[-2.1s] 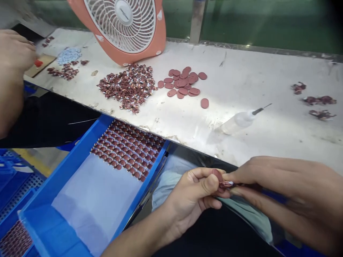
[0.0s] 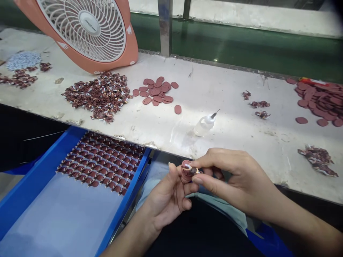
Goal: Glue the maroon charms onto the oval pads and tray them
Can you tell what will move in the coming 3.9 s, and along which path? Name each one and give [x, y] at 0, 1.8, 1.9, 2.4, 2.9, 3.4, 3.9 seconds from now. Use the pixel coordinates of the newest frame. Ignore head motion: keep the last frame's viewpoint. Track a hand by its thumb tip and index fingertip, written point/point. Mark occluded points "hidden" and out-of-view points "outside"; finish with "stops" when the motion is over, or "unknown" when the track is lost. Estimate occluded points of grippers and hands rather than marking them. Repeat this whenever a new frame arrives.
maroon oval pad: [186, 171] [92, 199] [91, 197] [99, 189] stops
maroon charm: [190, 170] [92, 195] [91, 195] [98, 187] stops
maroon oval pad: [178, 109] [178, 109] [178, 109] [178, 109] [178, 109] [181, 130] [186, 160]
clear glue bottle with needle tip: [204, 125] [204, 125] [204, 125] [204, 125] [204, 125] [202, 127] [211, 153]
left hand: [174, 164]/[189, 170] [98, 191]/[95, 192] [96, 191]/[93, 191] [195, 222]/[200, 180] [201, 220]/[206, 189] [184, 143]/[184, 127] [182, 154]/[184, 155]
right hand: [195, 175]/[188, 169] [191, 188]/[179, 180] [191, 187]/[180, 179] [161, 228]/[151, 223] unknown

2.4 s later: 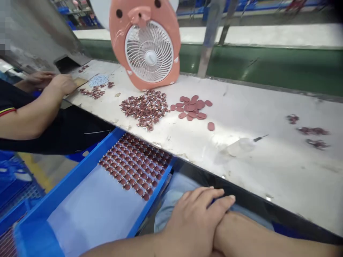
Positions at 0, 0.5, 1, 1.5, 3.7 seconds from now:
maroon oval pad: [211, 126] [211, 126] [215, 147] [221, 178] [237, 201]
clear glue bottle with needle tip: [240, 147] [240, 147] [238, 146] [251, 176] hidden
left hand: [234, 248]/[240, 202] [239, 248]/[244, 215] [218, 158]/[218, 142] [221, 170]/[221, 171] [247, 205]/[244, 192]

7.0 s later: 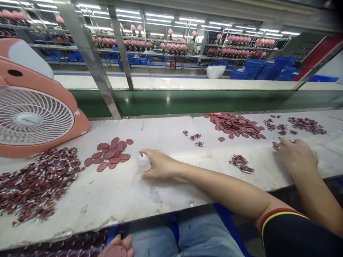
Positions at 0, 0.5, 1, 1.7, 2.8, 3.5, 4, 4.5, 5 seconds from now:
maroon oval pad: hidden hidden [140, 245] [156, 244] [161, 251] [160, 246] outside [158, 255] [159, 241]
maroon charm: [185, 133] [188, 132] [182, 184] [172, 222] [165, 246] [161, 250] stops
right hand: [140, 166]/[139, 155] [183, 134]/[182, 132] [184, 186]/[176, 182] [176, 228]/[169, 218] [172, 251]/[165, 252] [168, 251]/outside unknown

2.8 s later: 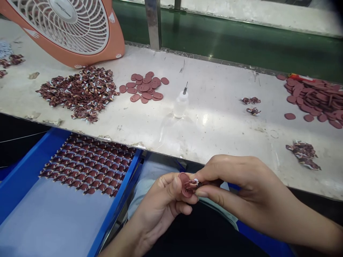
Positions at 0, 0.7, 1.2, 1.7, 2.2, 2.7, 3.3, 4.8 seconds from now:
maroon oval pad: [185, 184] [184, 180] [193, 200] [187, 187] [185, 176] [182, 175] [173, 173] [113, 162]
maroon charm: [193, 183] [189, 185] [189, 185] [188, 185] [188, 185] [184, 182] [174, 170] [109, 163]
left hand: [181, 178]/[189, 187] [180, 174]/[188, 181] [189, 201]/[196, 193] [183, 186]/[191, 187] [183, 172]/[191, 180] [179, 169]/[186, 175] [166, 168]/[176, 168] [107, 169]/[109, 169]

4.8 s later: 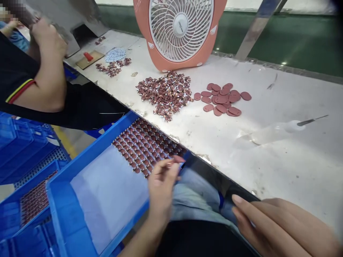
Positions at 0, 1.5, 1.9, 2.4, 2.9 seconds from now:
maroon oval pad: [177, 160] [140, 175] [141, 177] hidden hidden
maroon charm: [176, 161] [140, 173] [140, 175] hidden hidden
left hand: [175, 166]/[172, 164] [139, 171]/[135, 169] [137, 164]/[135, 160] [141, 172]/[140, 169] [143, 168]/[141, 166]
right hand: [239, 206]/[237, 202] [277, 192]/[277, 186] [306, 164]/[308, 148] [276, 158]/[278, 138] [270, 155]/[275, 136]

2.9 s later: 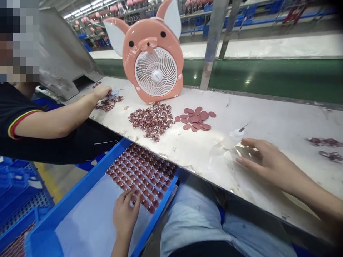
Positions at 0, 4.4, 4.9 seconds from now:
clear glue bottle with needle tip: [232, 139] hidden outside
left hand: [139, 193]/[137, 190] [254, 222]/[250, 207] [255, 223]/[251, 206]

